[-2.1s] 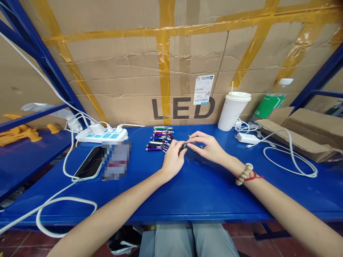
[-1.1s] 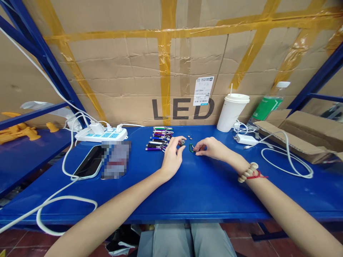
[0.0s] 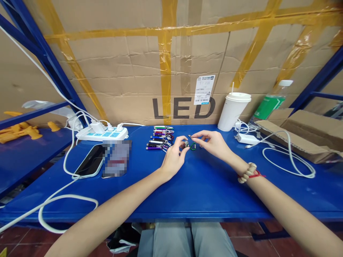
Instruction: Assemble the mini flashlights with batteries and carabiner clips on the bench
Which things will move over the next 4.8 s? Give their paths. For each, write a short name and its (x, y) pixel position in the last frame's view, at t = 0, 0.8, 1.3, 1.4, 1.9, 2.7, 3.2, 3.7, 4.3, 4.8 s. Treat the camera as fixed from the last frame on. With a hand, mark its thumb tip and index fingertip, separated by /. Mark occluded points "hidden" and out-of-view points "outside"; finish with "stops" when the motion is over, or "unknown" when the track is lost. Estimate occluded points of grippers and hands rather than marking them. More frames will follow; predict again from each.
silver button battery: (191, 138) (188, 145) hidden hidden hidden hidden hidden hidden hidden hidden
silver button battery: (191, 137) (191, 137) (191, 137) (191, 137) (192, 142) (197, 133) (187, 142) hidden hidden hidden
left hand: (188, 147)/(188, 140) (189, 151)/(187, 150) (186, 148)/(187, 142) (187, 148)/(188, 145) (188, 148)/(190, 144) (186, 147)/(189, 142) (186, 147)/(189, 141) (185, 148)/(189, 143) (186, 148)/(187, 143) (189, 149)/(192, 144)
right hand: (193, 139)/(191, 139) (188, 145)/(189, 148) (194, 138)/(192, 134) (193, 142)/(190, 136) (193, 143)/(191, 143) (197, 134)/(196, 133) (189, 144)/(188, 144) (193, 141)/(189, 136) (191, 136)/(192, 137) (291, 110)/(291, 111)

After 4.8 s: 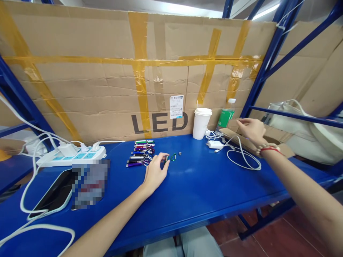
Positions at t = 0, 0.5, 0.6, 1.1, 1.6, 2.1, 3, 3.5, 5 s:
small flashlight end cap: (180, 153) (180, 153) (180, 153) (180, 153) hidden hidden (174, 162) (172, 161) (173, 159)
right hand: (237, 122)/(238, 122) (199, 140)/(197, 138) (186, 150)/(183, 146) (182, 155)/(179, 154) (180, 159)/(174, 159) (181, 157)/(177, 161) (175, 162)/(174, 162) (175, 162)/(173, 163) (176, 160)/(173, 157)

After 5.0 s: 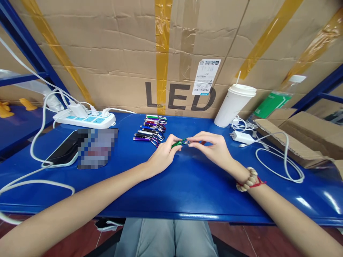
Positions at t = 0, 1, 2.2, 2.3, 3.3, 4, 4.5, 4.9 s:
green mini flashlight body: (178, 143) (182, 147) (182, 144) (180, 144) (182, 150) (181, 153) (179, 147) (178, 144)
small flashlight end cap: (186, 143) (186, 147) (187, 142) (186, 141) (186, 149) (186, 153) (184, 146) (184, 143)
left hand: (181, 144)/(181, 143) (183, 149)/(187, 147) (181, 146)/(185, 144) (181, 146)/(185, 143) (182, 152)/(184, 151) (183, 154)/(183, 154) (182, 149)/(187, 146) (181, 144)/(183, 148)
right hand: (190, 145)/(187, 141) (187, 148)/(186, 146) (190, 144)/(185, 141) (189, 145)/(184, 141) (188, 152)/(187, 156) (184, 153)/(192, 157) (183, 146)/(188, 152) (186, 146)/(183, 141)

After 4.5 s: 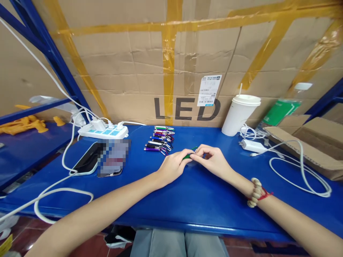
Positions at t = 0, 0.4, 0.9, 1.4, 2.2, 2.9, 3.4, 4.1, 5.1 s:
green mini flashlight body: (187, 156) (186, 153) (190, 157) (191, 161) (189, 157) (188, 155) (187, 155) (189, 154) (192, 163)
small flashlight end cap: (191, 156) (192, 153) (195, 157) (195, 162) (194, 155) (193, 154) (192, 155) (194, 153) (195, 163)
left hand: (190, 158)/(195, 155) (189, 154)/(191, 158) (191, 159)/(196, 159) (191, 162)/(194, 165) (192, 159)/(195, 156) (189, 156)/(193, 157) (190, 156)/(194, 155) (190, 156)/(193, 157) (191, 164)/(194, 164)
right hand: (191, 156)/(196, 162) (193, 155)/(191, 151) (195, 159)/(199, 162) (194, 163)/(202, 166) (193, 155)/(200, 160) (195, 157)/(190, 153) (195, 158)/(190, 155) (196, 155)/(192, 151) (194, 166)/(198, 168)

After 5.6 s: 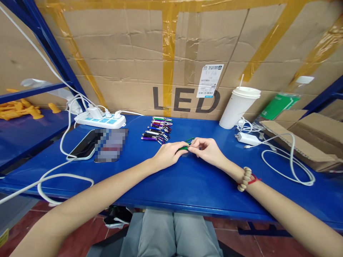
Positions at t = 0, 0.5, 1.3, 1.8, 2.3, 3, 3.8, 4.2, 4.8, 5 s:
right hand: (187, 149)/(194, 151) (187, 146)/(193, 149) (190, 146)/(187, 144) (190, 148)/(187, 144) (191, 150)/(190, 148) (188, 153)/(193, 154) (188, 147)/(193, 151) (185, 148)/(192, 152) (186, 146)/(192, 150) (187, 146)/(188, 143)

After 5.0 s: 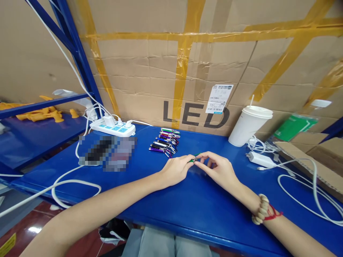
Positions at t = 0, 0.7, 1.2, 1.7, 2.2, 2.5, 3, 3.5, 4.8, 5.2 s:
left hand: (193, 162)/(197, 161) (192, 164)/(194, 163) (193, 165)/(193, 163) (192, 166)/(192, 164) (192, 168)/(193, 165) (194, 167)/(194, 163) (194, 164)/(198, 159) (189, 157)/(193, 158) (192, 165)/(196, 168) (191, 165)/(197, 165)
right hand: (196, 162)/(196, 158) (194, 166)/(194, 164) (193, 166)/(194, 164) (192, 166)/(197, 170) (191, 170)/(200, 174) (191, 168)/(199, 171) (193, 163)/(201, 167) (192, 159)/(192, 157) (193, 163)/(198, 168) (192, 163)/(200, 169)

